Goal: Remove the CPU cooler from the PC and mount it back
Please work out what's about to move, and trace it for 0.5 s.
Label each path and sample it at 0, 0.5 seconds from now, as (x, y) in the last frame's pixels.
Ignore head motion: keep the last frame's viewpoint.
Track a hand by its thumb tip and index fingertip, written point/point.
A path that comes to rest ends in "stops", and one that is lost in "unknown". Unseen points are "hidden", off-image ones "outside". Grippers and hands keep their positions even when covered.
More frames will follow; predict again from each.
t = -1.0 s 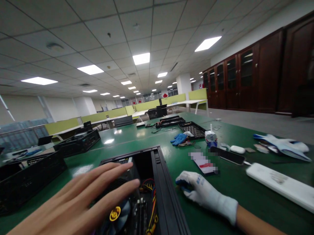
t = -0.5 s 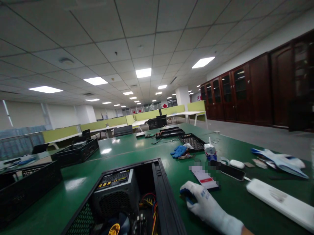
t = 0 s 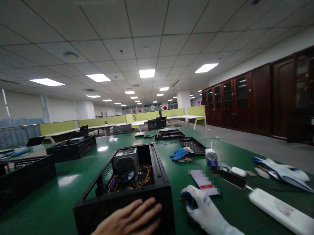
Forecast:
open black PC case: (134, 176) (133, 157)

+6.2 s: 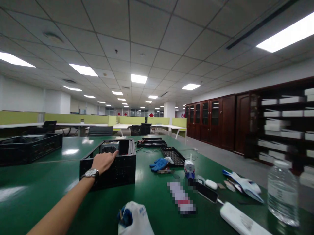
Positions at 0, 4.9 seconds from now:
open black PC case: (110, 163) outside
small dark tool with brass edge: (121, 215) (106, 189)
left hand: (116, 159)/(114, 155) outside/(33, 232)
right hand: (124, 224)/(123, 219) (101, 196)/(98, 195)

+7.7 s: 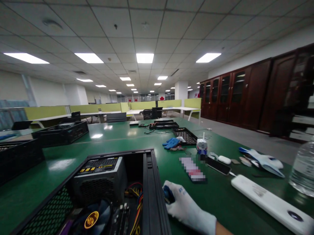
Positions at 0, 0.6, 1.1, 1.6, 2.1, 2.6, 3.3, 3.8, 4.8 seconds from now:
open black PC case: (103, 199) (103, 199) (118, 166) (121, 155) (124, 148) stops
small dark tool with brass edge: hidden (172, 185) (171, 178) (168, 182) (150, 185) (139, 187) (139, 188) (138, 195) (138, 193)

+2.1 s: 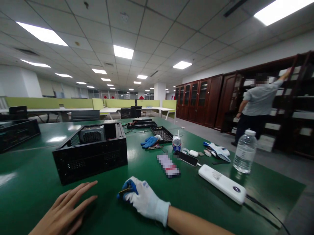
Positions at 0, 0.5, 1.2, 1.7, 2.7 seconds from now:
small dark tool with brass edge: (126, 190) (112, 195) (111, 196) (110, 204) (111, 203)
left hand: (81, 211)/(96, 197) (78, 216)/(88, 208) (78, 220)/(91, 208) (80, 218)/(92, 208) (80, 218)/(92, 208)
right hand: (125, 194)/(123, 190) (110, 199)/(110, 196) (108, 204)/(111, 197) (106, 215)/(110, 208) (108, 213)/(106, 203)

